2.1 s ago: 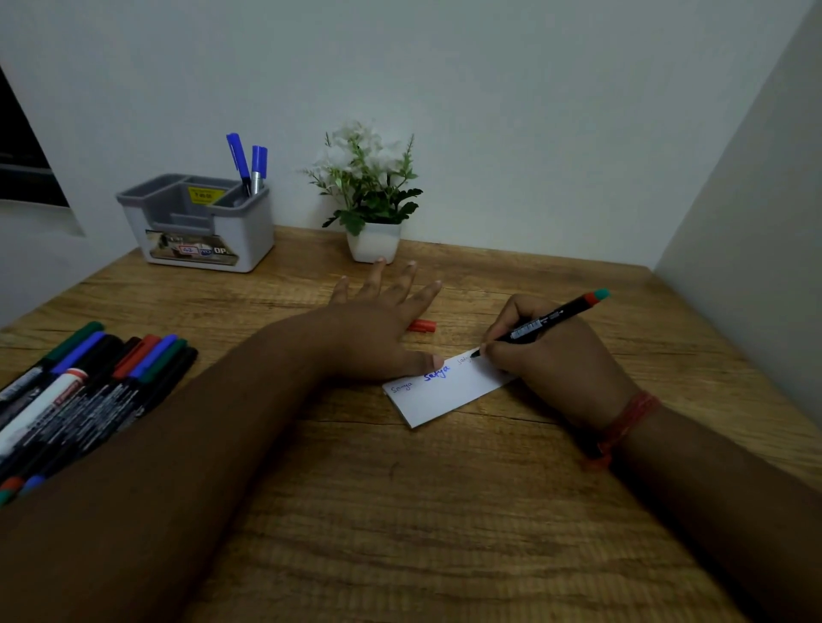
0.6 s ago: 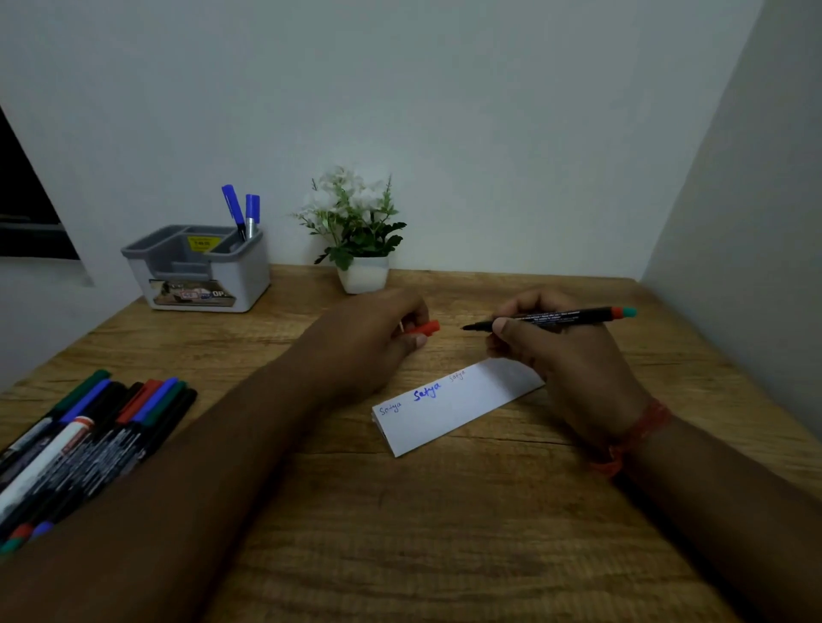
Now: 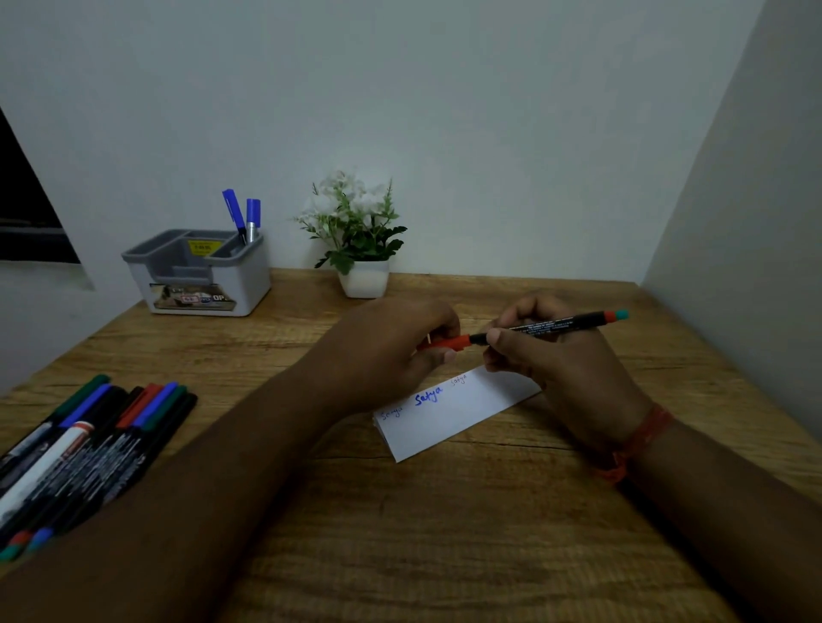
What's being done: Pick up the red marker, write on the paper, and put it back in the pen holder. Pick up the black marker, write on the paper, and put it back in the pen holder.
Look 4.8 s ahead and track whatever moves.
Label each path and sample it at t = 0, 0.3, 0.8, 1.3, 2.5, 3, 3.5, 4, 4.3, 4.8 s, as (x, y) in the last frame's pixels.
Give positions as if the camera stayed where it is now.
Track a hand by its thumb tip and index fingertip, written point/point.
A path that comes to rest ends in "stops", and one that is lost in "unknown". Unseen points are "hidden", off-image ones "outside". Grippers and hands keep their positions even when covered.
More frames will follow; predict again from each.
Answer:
red marker: (546, 328) (538, 333) (541, 302) (372, 275) (242, 228) stops
red marker cap: (450, 344) (464, 351) (487, 338) (389, 314) (243, 212) stops
black marker: (145, 453) (145, 453) (145, 453) (145, 453) (145, 453) (145, 453) (163, 460) (409, 319) (458, 308) (497, 316)
black marker cap: (181, 412) (181, 412) (181, 412) (181, 412) (181, 412) (244, 363) (311, 311) (381, 255) (414, 307) (415, 333)
left hand: (455, 353)/(460, 334) (469, 360)/(469, 348) (443, 338)/(450, 298) (288, 338)/(282, 267) (203, 344)/(208, 295) (210, 386)/(193, 382) (238, 360)/(217, 370) (379, 224)/(377, 248) (398, 294)/(414, 303) (429, 321)/(427, 346)
right hand: (490, 337)/(495, 330) (480, 347)/(488, 347) (516, 296)/(498, 310) (382, 309)/(376, 305) (247, 170)/(233, 137) (350, 336)/(339, 306) (413, 352)/(402, 331) (418, 332)/(410, 302) (482, 300)/(485, 294) (451, 320)/(457, 317)

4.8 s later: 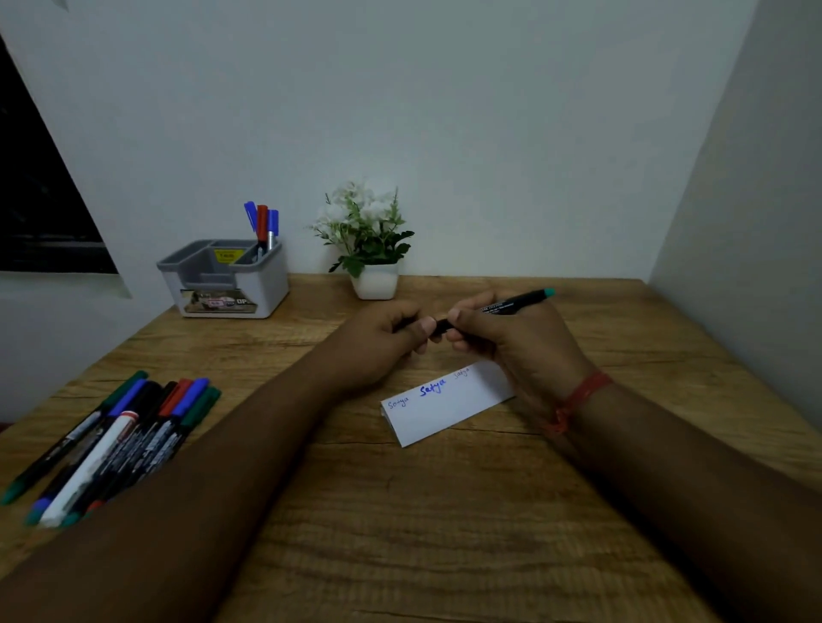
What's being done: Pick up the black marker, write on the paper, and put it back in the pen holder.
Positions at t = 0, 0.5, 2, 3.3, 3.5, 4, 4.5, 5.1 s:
black marker: (491, 311) (571, 265) (535, 345) (532, 347) (532, 348) (532, 347) (538, 347) (539, 343)
black marker cap: (419, 329) (354, 275) (425, 337) stops
left hand: (432, 318)/(430, 341) (352, 272)/(361, 280) (436, 391)/(436, 309) stops
right hand: (452, 316)/(457, 314) (524, 260)/(531, 262) (490, 367)/(489, 361) (491, 372)/(493, 370) (493, 371)/(496, 370) (493, 368)/(496, 368) (499, 372)/(499, 370) (501, 365)/(500, 364)

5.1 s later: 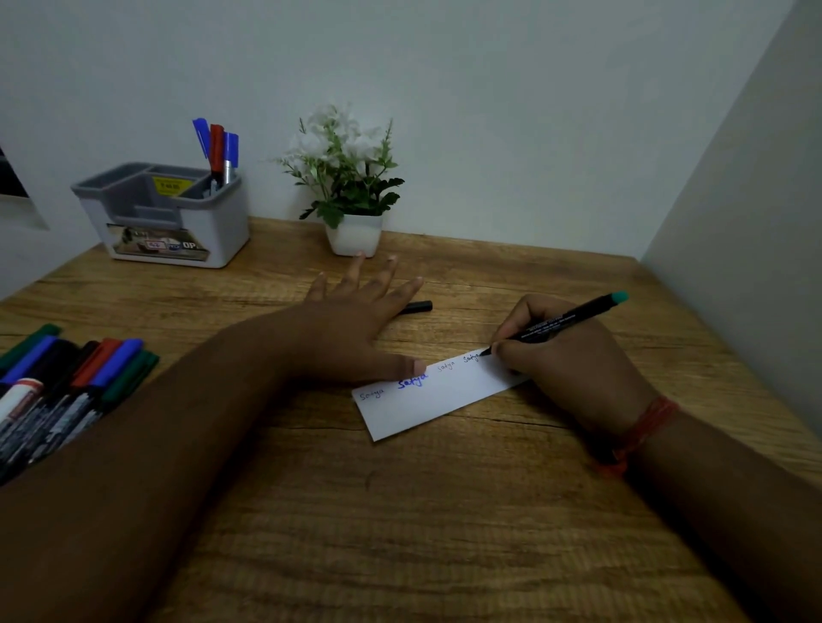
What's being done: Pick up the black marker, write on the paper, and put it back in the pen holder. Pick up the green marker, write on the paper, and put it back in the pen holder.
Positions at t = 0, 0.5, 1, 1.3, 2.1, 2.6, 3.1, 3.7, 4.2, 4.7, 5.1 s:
black marker: (555, 325) (600, 304) (586, 312) (588, 302) (574, 304) (566, 302) (527, 261) (240, 159) (219, 159) (227, 175) (227, 175)
black marker cap: (416, 307) (416, 307) (414, 310) (444, 283) (471, 305) (480, 311) (492, 313) hidden hidden (233, 161) (233, 161)
left hand: (427, 373)/(421, 279) (421, 331)/(419, 257) (408, 309)/(412, 300) (421, 277)/(437, 276) (454, 298)/(470, 296) (467, 299)/(494, 302) (432, 303)/(415, 213) (147, 269)/(129, 186) (125, 274)/(134, 198) (132, 287)/(142, 220) (155, 331)/(157, 318)
right hand: (498, 344)/(499, 344) (522, 313)/(527, 306) (520, 307)/(518, 293) (529, 301)/(527, 288) (522, 307)/(534, 296) (514, 294)/(531, 306) (497, 279)/(499, 278) (246, 173)/(254, 172) (206, 111)/(228, 121) (208, 115)/(207, 52) (282, 294)/(291, 212)

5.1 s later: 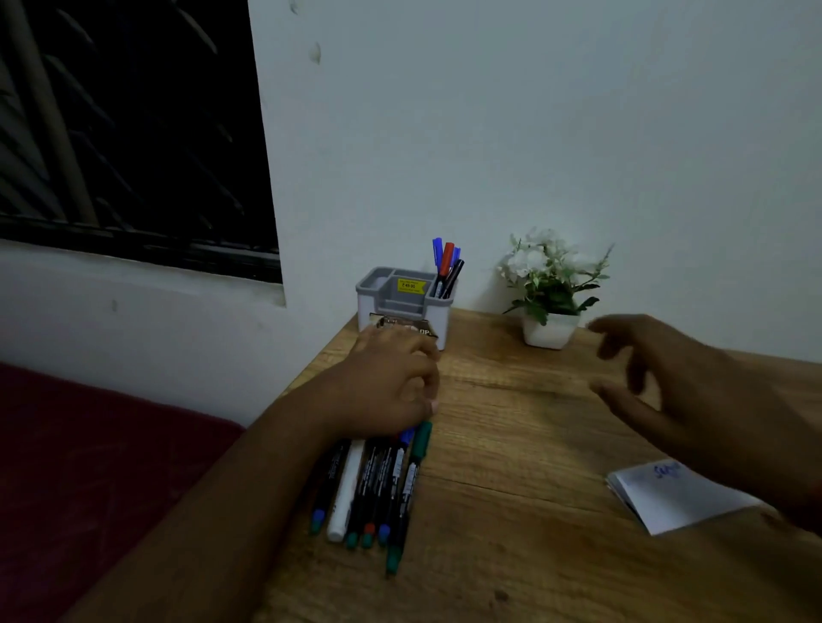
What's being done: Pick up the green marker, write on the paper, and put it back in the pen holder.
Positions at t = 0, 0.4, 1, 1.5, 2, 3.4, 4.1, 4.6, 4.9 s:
green marker: (407, 491) (408, 488) (704, 394) (734, 394) (777, 406) outside outside outside outside
green marker cap: (421, 441) (422, 450) (646, 350) (666, 383) (675, 404) (695, 434) stops
folded white paper strip: (687, 493) (687, 493) (687, 493) (687, 493) (687, 493) (687, 493) (678, 511) stops
left hand: (441, 405)/(436, 394) (455, 423)/(425, 417) (629, 307)/(609, 332) (632, 375)/(636, 385) (661, 398)/(655, 418) (667, 427)/(643, 359) (672, 465)/(657, 389) (680, 474)/(659, 387) (680, 475)/(658, 386)
right hand: (597, 393)/(586, 328) (695, 418)/(671, 382) (678, 404)/(672, 384) (722, 384)/(737, 371) (698, 398)/(703, 396) (769, 381)/(784, 375) (751, 456)/(748, 454) (758, 466)/(759, 457) (757, 464)/(760, 461)

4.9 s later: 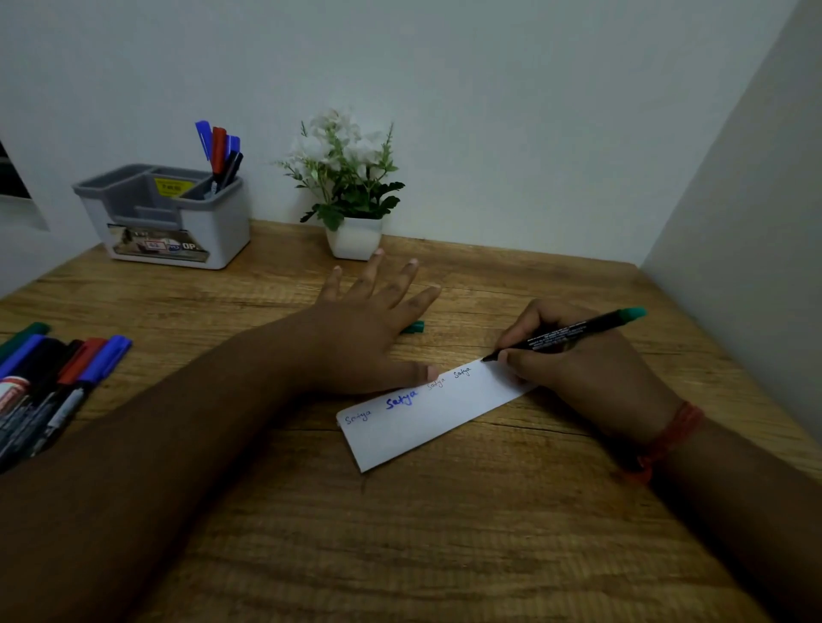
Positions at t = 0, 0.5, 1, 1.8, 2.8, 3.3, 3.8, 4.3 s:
green marker: (564, 337) (563, 336) (565, 332) (569, 330) (576, 324) (610, 308) (595, 314) (588, 316)
green marker cap: (414, 328) (414, 328) (414, 328) (414, 328) (414, 328) (414, 328) (420, 306) (456, 310)
left hand: (434, 375)/(439, 286) (439, 376)/(440, 286) (438, 377)/(439, 286) (435, 375)/(439, 286) (441, 380)/(439, 288) (419, 323)/(423, 260) (417, 311)/(424, 300) (453, 315)/(456, 307)
right hand: (505, 354)/(505, 351) (504, 358)/(506, 356) (505, 353)/(510, 353) (507, 350)/(512, 350) (517, 346)/(520, 346) (532, 316)/(537, 311) (537, 310)/(524, 297) (530, 309)/(526, 307)

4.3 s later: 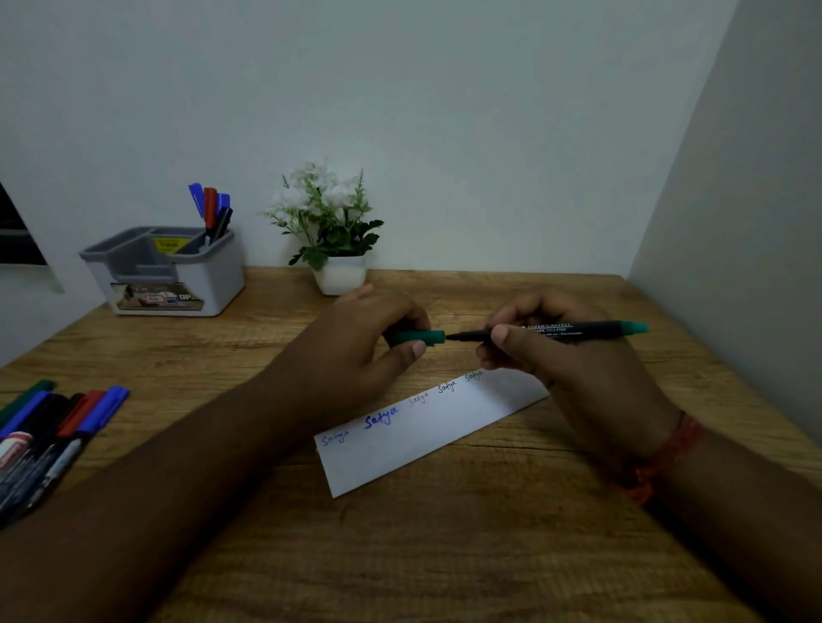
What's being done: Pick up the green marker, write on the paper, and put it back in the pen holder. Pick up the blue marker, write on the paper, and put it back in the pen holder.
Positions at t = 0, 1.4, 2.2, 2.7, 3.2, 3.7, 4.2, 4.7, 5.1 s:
green marker: (550, 333) (496, 295) (186, 197) (182, 206) (188, 219) stops
green marker cap: (416, 338) (475, 352) hidden hidden (184, 207) stops
blue marker: (64, 460) (64, 460) (64, 460) (64, 460) (64, 460) (60, 471) (154, 372) (401, 296) (464, 318)
blue marker cap: (103, 410) (103, 410) (103, 410) (103, 410) (103, 410) (101, 422) (201, 321) (360, 288) (398, 330)
left hand: (425, 342)/(429, 335) (406, 333)/(392, 249) (91, 316)/(101, 244) (98, 323)/(120, 259) (118, 345)/(106, 352) (137, 384)/(99, 389) (238, 277)/(205, 284) (338, 270)/(339, 277) (392, 331)/(404, 327)
right hand: (497, 330)/(492, 329) (487, 278)/(474, 306) (204, 192)/(212, 191) (178, 198)/(184, 172) (157, 284)/(156, 228) (332, 365)/(334, 309) (336, 399)/(334, 359) (431, 307)/(429, 298) (415, 323)/(419, 322)

